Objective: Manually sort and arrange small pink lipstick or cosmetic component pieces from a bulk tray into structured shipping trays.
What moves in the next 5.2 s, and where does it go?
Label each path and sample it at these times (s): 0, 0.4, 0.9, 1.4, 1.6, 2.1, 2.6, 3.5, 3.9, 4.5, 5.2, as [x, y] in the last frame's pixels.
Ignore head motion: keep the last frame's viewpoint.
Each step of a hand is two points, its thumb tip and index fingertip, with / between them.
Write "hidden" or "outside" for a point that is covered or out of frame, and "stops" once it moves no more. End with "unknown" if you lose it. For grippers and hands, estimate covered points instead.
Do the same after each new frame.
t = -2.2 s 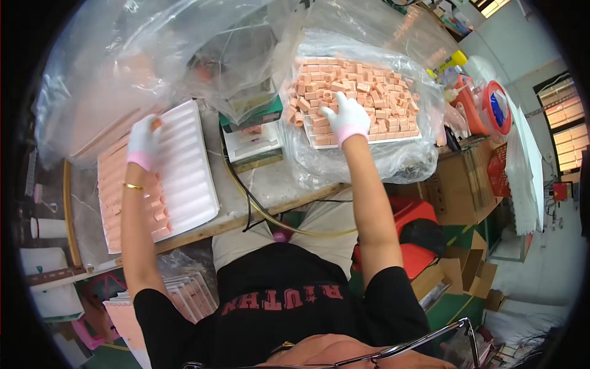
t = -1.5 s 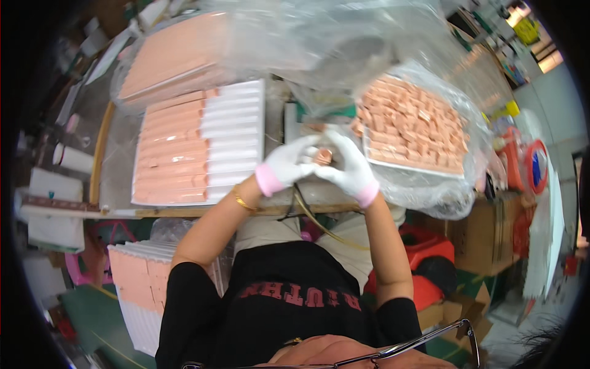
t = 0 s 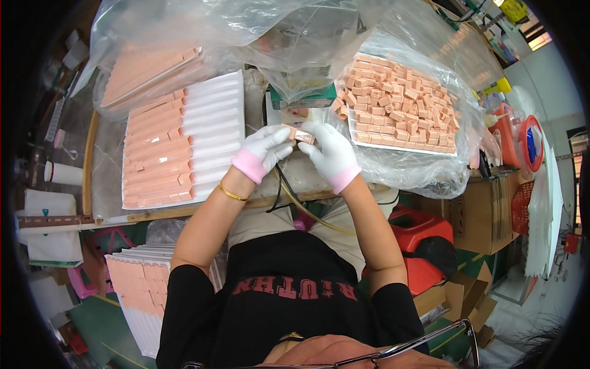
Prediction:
pink lipstick tube piece: [300, 113] [300, 113] [300, 113] [300, 117] [300, 119] [301, 124] [242, 179] [117, 303] [132, 301] [124, 317] [124, 317]
pink lipstick tube piece: [289, 132] [294, 144] [282, 117] [273, 96] [271, 95] [288, 126] [239, 179] hidden hidden hidden hidden
pink lipstick tube piece: [304, 137] [305, 142] [319, 117] [303, 111] [299, 109] [324, 133] [330, 147] [270, 163] [271, 164] [208, 241] [138, 305]
left hand: [282, 130]/[290, 128] [298, 152]/[295, 127] [283, 130]/[275, 109] [278, 116]/[272, 97] [277, 111]/[269, 93] [302, 140]/[289, 118] [252, 189]/[246, 171] [122, 304]/[119, 301] [125, 302]/[121, 302] [183, 260]/[190, 246] [135, 307]/[135, 305]
right hand: [305, 145]/[306, 126] [311, 150]/[302, 127] [318, 130]/[326, 116] [303, 118]/[309, 101] [302, 116]/[308, 98] [312, 145]/[313, 128] [319, 160]/[318, 140] [266, 177]/[258, 155] [266, 177]/[260, 156] [211, 257]/[195, 237] [218, 229]/[204, 203]

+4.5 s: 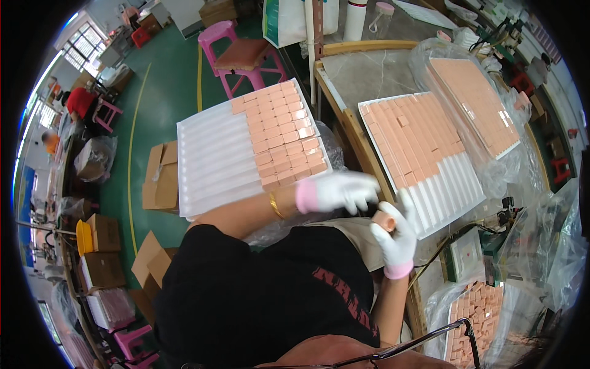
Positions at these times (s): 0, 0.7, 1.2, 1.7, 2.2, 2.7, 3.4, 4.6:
pink lipstick tube piece: [384, 221] [235, 117] hidden hidden hidden hidden hidden hidden
pink lipstick tube piece: hidden hidden hidden [428, 160] [448, 180] [451, 270] [466, 254] [472, 256]
left hand: [365, 200]/[373, 203] [232, 114]/[232, 113] [278, 111]/[277, 95] [423, 156]/[431, 160] [441, 182]/[453, 184] [446, 267]/[457, 265] [420, 165]/[426, 165] [455, 258]/[455, 269]
right hand: [370, 227]/[382, 206] [387, 224]/[403, 204] [391, 230]/[403, 217] [453, 296]/[463, 295] [460, 309]/[470, 303] [445, 275]/[463, 266] [462, 258]/[468, 259] [450, 272]/[464, 272]

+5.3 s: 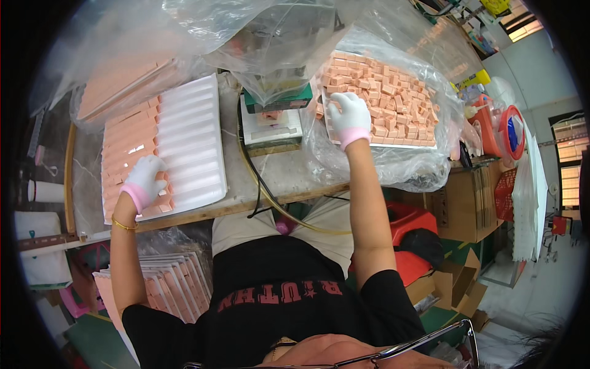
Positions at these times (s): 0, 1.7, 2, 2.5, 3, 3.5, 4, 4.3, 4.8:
pink lipstick tube piece: [271, 115] [271, 115] [271, 115] [271, 115] [270, 115] [270, 115] [202, 204] [133, 322] [135, 326]
pink lipstick tube piece: hidden [284, 116] [284, 116] [284, 116] [282, 114] [280, 113] [197, 190] hidden hidden
pink lipstick tube piece: [161, 175] [284, 154] [284, 148] [303, 113] [304, 112] [264, 145] [223, 184] hidden hidden
left hand: [160, 181]/[164, 168] [281, 164]/[279, 144] [282, 158]/[280, 141] [272, 119]/[258, 119] [271, 124]/[251, 98] [287, 122]/[272, 98] [227, 201]/[216, 178] [146, 316]/[132, 312] [145, 328]/[132, 325]
right hand: [330, 105]/[330, 102] [296, 161]/[281, 133] [293, 155]/[286, 128] [304, 138]/[308, 133] [291, 131]/[291, 117] [289, 116]/[284, 111] [285, 145]/[278, 133] [250, 152]/[242, 142] [249, 157]/[241, 147]

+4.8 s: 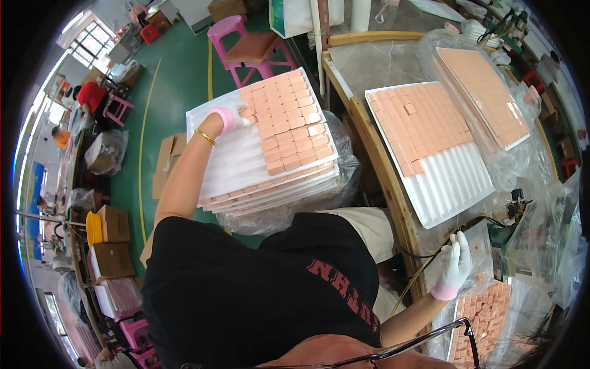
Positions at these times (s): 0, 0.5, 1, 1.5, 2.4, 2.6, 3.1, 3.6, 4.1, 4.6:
pink lipstick tube piece: hidden hidden hidden [475, 272] [441, 302] [442, 314] [441, 327] [443, 345] [437, 363] [438, 342]
left hand: [246, 124]/[243, 107] [252, 135]/[249, 127] [425, 252]/[446, 242] [440, 300]/[457, 287] [479, 269]/[475, 266] [475, 270]/[476, 266] [464, 258]/[469, 252] [471, 287]/[467, 278] [463, 288]/[461, 279] [457, 317]/[467, 301]
right hand: [456, 243]/[458, 232] [456, 245]/[457, 234] [446, 282]/[452, 276] [475, 281]/[484, 280] [436, 308]/[442, 311] [437, 318]/[443, 321] [438, 329]/[439, 334] [438, 347]/[438, 353] [434, 364]/[431, 368] [431, 345]/[441, 347]

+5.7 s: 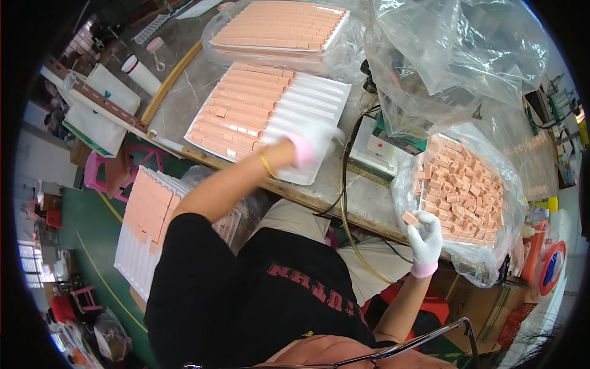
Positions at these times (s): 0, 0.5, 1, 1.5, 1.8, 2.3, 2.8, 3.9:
pink lipstick tube piece: [410, 219] [364, 178] [364, 161] [384, 150] hidden hidden hidden hidden
pink lipstick tube piece: hidden [266, 103] [354, 165] hidden hidden hidden hidden hidden
pink lipstick tube piece: hidden hidden hidden hidden [257, 99] [331, 127] [389, 176] [386, 170]
pink lipstick tube piece: hidden hidden hidden hidden hidden [428, 179] [407, 174] hidden
left hand: [333, 143]/[341, 133] [269, 107]/[269, 99] [357, 155]/[363, 153] [275, 104]/[277, 97] [255, 103]/[258, 98] [332, 122]/[336, 121] [386, 168]/[396, 167] [351, 167]/[366, 144]
right hand: [410, 227]/[419, 216] [371, 178]/[374, 168] [367, 169]/[377, 155] [377, 149]/[391, 144] [411, 163]/[417, 156] [421, 185]/[430, 173] [397, 180]/[414, 166] [378, 176]/[387, 165]

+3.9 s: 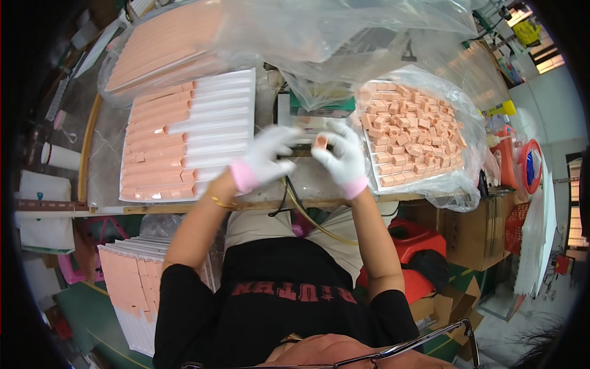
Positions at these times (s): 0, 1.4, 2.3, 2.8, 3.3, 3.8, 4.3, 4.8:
pink lipstick tube piece: hidden [302, 139] [290, 128] [284, 122] [167, 246] [125, 309] hidden hidden
pink lipstick tube piece: hidden [319, 146] [320, 123] [301, 125] hidden hidden hidden hidden
left hand: [283, 155]/[289, 126] [290, 138]/[303, 128] [269, 124]/[259, 102] [300, 135]/[291, 115] [130, 263]/[122, 255] [127, 315]/[113, 305] [126, 270]/[106, 266] [367, 123]/[344, 106]
right hand: [315, 152]/[319, 137] [315, 155]/[323, 135] [318, 131]/[329, 123] [307, 138]/[308, 128] [257, 190]/[253, 176] [243, 198]/[237, 188] [298, 169]/[299, 150] [333, 178]/[333, 168]

